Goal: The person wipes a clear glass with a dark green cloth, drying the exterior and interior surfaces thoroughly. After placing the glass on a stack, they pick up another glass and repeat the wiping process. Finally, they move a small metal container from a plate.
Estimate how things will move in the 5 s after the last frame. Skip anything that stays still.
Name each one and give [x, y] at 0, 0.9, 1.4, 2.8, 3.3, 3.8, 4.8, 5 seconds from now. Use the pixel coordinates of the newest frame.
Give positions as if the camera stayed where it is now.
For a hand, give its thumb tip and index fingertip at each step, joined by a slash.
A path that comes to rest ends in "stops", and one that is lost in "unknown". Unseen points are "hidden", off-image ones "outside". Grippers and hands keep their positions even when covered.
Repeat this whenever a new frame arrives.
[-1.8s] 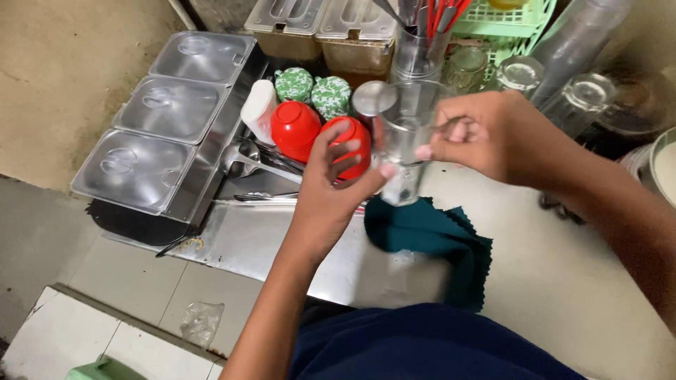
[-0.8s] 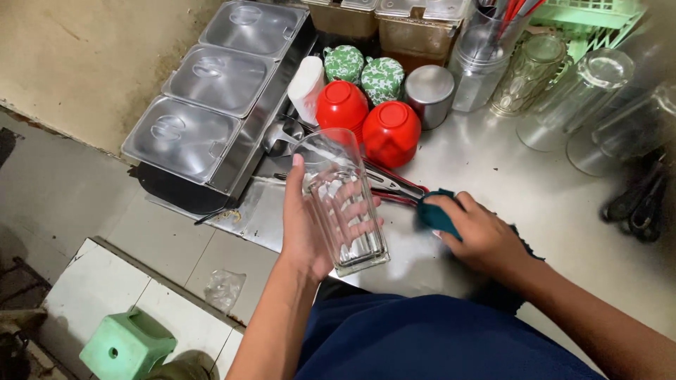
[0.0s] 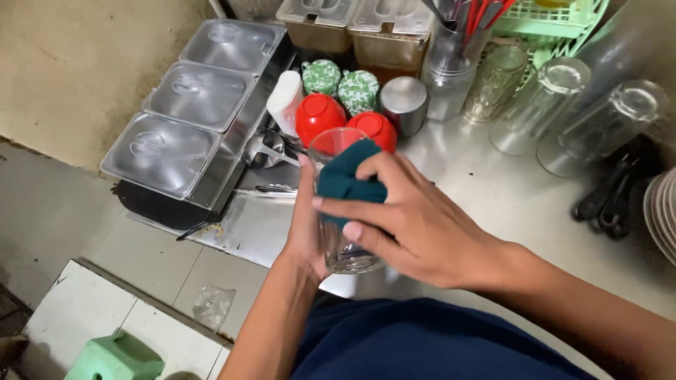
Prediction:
clear faceted drinking glass: [344, 201] [341, 200] [347, 196] [321, 143] [335, 152] [342, 161] [363, 191] [356, 188]
dark green cloth: [354, 185] [345, 143] [357, 148] [376, 244] [378, 248] [380, 260] [364, 159] [349, 164]
left hand: [299, 155]/[366, 160] [302, 148]/[371, 170] [305, 148]/[365, 169] [333, 130]/[334, 134] [372, 156]/[326, 124] [375, 159]/[329, 128] [307, 147]/[372, 142] [296, 144]/[368, 138]
right hand: [352, 225]/[324, 192] [332, 202]/[307, 176] [346, 189]/[326, 144] [384, 157]/[346, 167] [388, 173]/[353, 189] [389, 177]/[357, 187] [363, 175]/[343, 136] [352, 182]/[336, 142]

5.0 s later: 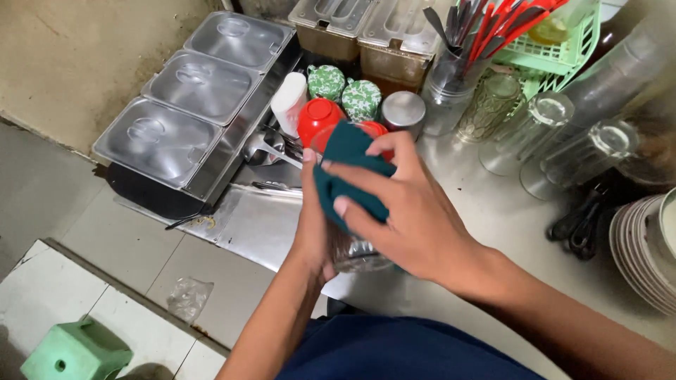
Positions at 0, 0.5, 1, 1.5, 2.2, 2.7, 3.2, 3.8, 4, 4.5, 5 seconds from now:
clear faceted drinking glass: [353, 201] [353, 202] [353, 212] [346, 208] [344, 192] [337, 178] [322, 147] [327, 172] [363, 175] [372, 174] [313, 179]
dark green cloth: [354, 177] [370, 174] [369, 191] [361, 195] [371, 192] [378, 215] [363, 249] [423, 236] [440, 191] [421, 213] [416, 238]
left hand: [302, 153]/[368, 155] [329, 163]/[363, 181] [318, 173]/[366, 187] [323, 168]/[361, 170] [319, 162]/[367, 161] [315, 155]/[351, 149] [337, 151]/[324, 144] [359, 184]/[327, 152] [376, 224]/[347, 154] [375, 213]/[327, 146] [254, 153]/[304, 152]
right hand: [353, 194]/[341, 155] [358, 201]/[351, 149] [364, 200]/[376, 148] [361, 216]/[379, 155] [356, 205]/[373, 142] [357, 205]/[376, 146] [370, 191]/[345, 190] [391, 198]/[383, 194] [448, 107]/[421, 106] [398, 168]/[395, 166] [377, 188]/[377, 192]

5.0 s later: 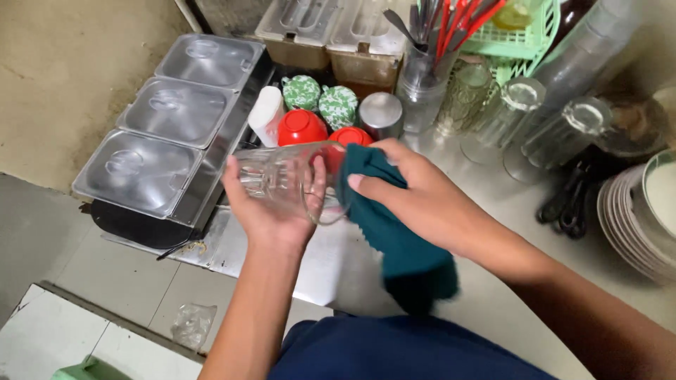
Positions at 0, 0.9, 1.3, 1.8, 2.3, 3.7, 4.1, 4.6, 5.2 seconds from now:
clear faceted drinking glass: [294, 179] [314, 182] [311, 179] [314, 186] [333, 191] [332, 190] [329, 184] [322, 171] [324, 172]
dark green cloth: [399, 232] [356, 206] [358, 201] [357, 208] [329, 204] [361, 221] [331, 201] [362, 214] [347, 215]
left hand: [229, 158]/[283, 152] [258, 148]/[295, 125] [256, 153]/[304, 144] [267, 158]/[310, 154] [297, 147]/[322, 154] [289, 152]/[324, 150] [299, 150]/[329, 155] [277, 138]/[318, 126] [299, 145]/[329, 149]
right hand: [356, 184]/[357, 188] [345, 217]/[352, 194] [362, 210]/[363, 173] [354, 205]/[362, 170] [344, 227]/[316, 183] [372, 177]/[338, 175] [330, 223]/[313, 170] [382, 180]/[358, 191] [337, 166]/[309, 147]

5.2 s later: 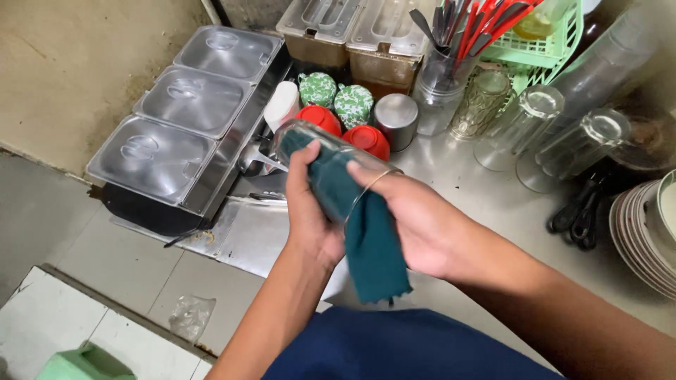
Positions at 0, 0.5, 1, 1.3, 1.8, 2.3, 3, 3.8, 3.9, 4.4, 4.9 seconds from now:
clear faceted drinking glass: [336, 172] [339, 181] [347, 171] [348, 186] [348, 172] [335, 178] [324, 164] [333, 174] [334, 174] [326, 165] [322, 170]
dark green cloth: [361, 216] [343, 194] [371, 219] [345, 196] [376, 218] [374, 229] [372, 219] [366, 219] [360, 213] [374, 227] [371, 228]
left hand: [312, 144]/[342, 148] [327, 154]/[340, 160] [330, 149]/[355, 151] [333, 148]/[346, 154] [317, 137]/[350, 135] [309, 145]/[344, 144] [280, 134]/[333, 125] [304, 145]/[333, 145] [307, 145]/[334, 143] [293, 135]/[327, 128] [294, 134]/[324, 131]
right hand: [352, 166]/[324, 146] [346, 223]/[337, 163] [371, 169]/[347, 175] [347, 215]/[340, 167] [375, 169]/[349, 175] [361, 194]/[345, 165] [378, 172]/[351, 191] [360, 206]/[346, 165] [348, 218]/[344, 159] [385, 182]/[356, 192] [363, 188]/[339, 160]

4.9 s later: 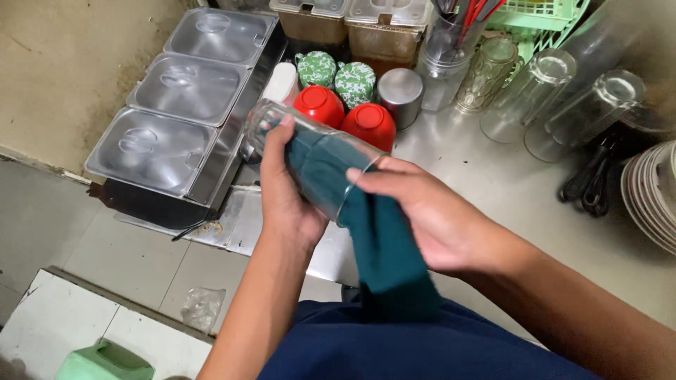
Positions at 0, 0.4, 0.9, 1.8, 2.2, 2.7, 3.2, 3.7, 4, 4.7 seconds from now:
clear faceted drinking glass: [315, 157] [309, 147] [309, 150] [326, 159] [327, 154] [328, 158] [329, 158] [338, 148] [333, 159] [334, 162]
dark green cloth: [368, 216] [364, 206] [368, 203] [327, 174] [358, 202] [356, 204] [330, 180] [357, 186] [337, 178] [340, 187]
left hand: [282, 120]/[315, 116] [269, 107]/[300, 90] [259, 110]/[292, 94] [299, 124]/[319, 124] [299, 123]/[323, 124] [309, 132]/[330, 132] [313, 130]/[324, 133] [325, 125]/[341, 131] [320, 128]/[331, 132] [319, 123]/[330, 127]
right hand: [358, 174]/[332, 146] [361, 157]/[333, 169] [361, 153]/[335, 170] [330, 206]/[322, 140] [356, 146]/[326, 148] [337, 187]/[328, 151] [335, 210]/[314, 157] [341, 173]/[325, 138] [339, 215]/[320, 158] [345, 212]/[321, 161]

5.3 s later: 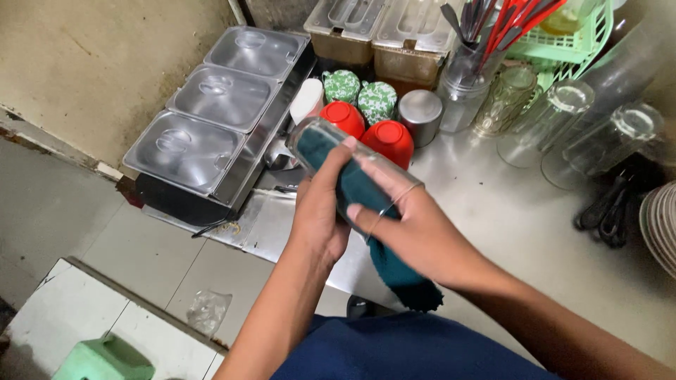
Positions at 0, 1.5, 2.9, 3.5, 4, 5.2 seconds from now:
clear faceted drinking glass: [354, 174] [353, 183] [356, 174] [355, 176] [355, 179] [366, 188]
dark green cloth: [370, 206] [378, 229] [371, 199] [381, 230] [380, 229] [387, 235]
left hand: [344, 145]/[350, 147] [341, 156]/[350, 159] [345, 153]/[354, 154] [329, 148]/[353, 147] [341, 158]/[356, 157] [338, 154]/[359, 161]
right hand: [356, 209]/[353, 163] [353, 218]/[347, 172] [358, 205]/[352, 153] [366, 190]/[349, 168] [352, 215]/[343, 169] [374, 200]/[362, 174]

